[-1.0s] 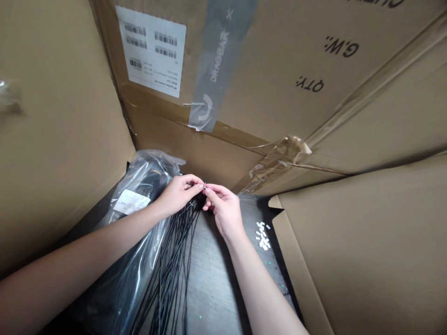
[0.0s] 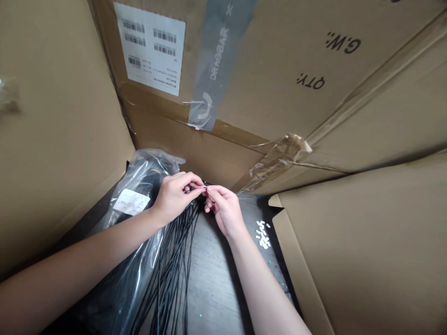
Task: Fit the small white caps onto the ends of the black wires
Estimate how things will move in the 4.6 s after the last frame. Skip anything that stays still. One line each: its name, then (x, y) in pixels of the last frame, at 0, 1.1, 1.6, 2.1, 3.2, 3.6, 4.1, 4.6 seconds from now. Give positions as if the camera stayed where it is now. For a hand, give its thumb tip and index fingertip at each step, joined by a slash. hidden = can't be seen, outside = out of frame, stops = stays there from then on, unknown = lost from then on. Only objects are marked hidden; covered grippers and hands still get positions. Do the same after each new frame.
left hand: (203, 187)/(201, 187) (204, 193)/(204, 192) (210, 193)/(205, 193) (203, 193)/(202, 194) (200, 194)/(201, 194) (198, 194)/(198, 194) (198, 195)/(196, 195) (200, 194)/(201, 194)

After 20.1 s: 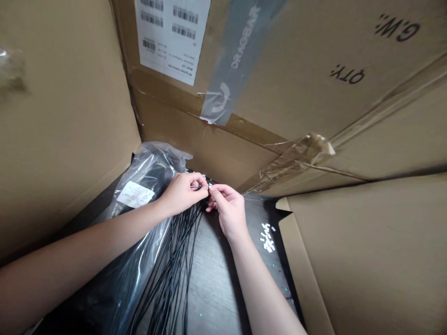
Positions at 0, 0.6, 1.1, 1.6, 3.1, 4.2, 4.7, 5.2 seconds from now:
thin black wire: (189, 237) (188, 237) (188, 237) (188, 237) (179, 276) hidden hidden hidden
small white cap: (210, 187) (209, 188) (209, 187) (209, 187) (200, 193) hidden hidden hidden
thin black wire: hidden hidden hidden hidden hidden (76, 258) (56, 288) (41, 330)
left hand: (206, 189)/(205, 193) (205, 190)/(204, 194) (206, 189)/(205, 192) (206, 189)/(206, 193) outside/(30, 327) outside/(29, 328) outside unknown
right hand: (210, 188)/(209, 190) (207, 188)/(208, 191) (210, 189)/(210, 191) (208, 188)/(208, 192) (201, 195)/(199, 199) (82, 316)/(98, 257) outside/(81, 266) (72, 330)/(89, 262)

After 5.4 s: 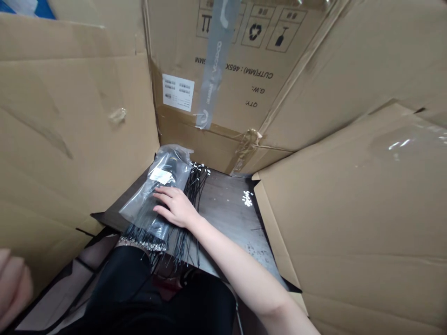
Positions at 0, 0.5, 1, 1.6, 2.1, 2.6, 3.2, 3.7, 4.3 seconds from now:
thin black wire: (140, 215) (145, 222) (166, 211) (172, 207) (175, 204) (177, 209) (175, 211) stops
right hand: (152, 209)/(152, 196) (234, 176)/(229, 177) (246, 190)/(243, 190) (221, 172)/(220, 172) (223, 171)/(223, 172) (221, 173)/(223, 174) (218, 175)/(221, 178) stops

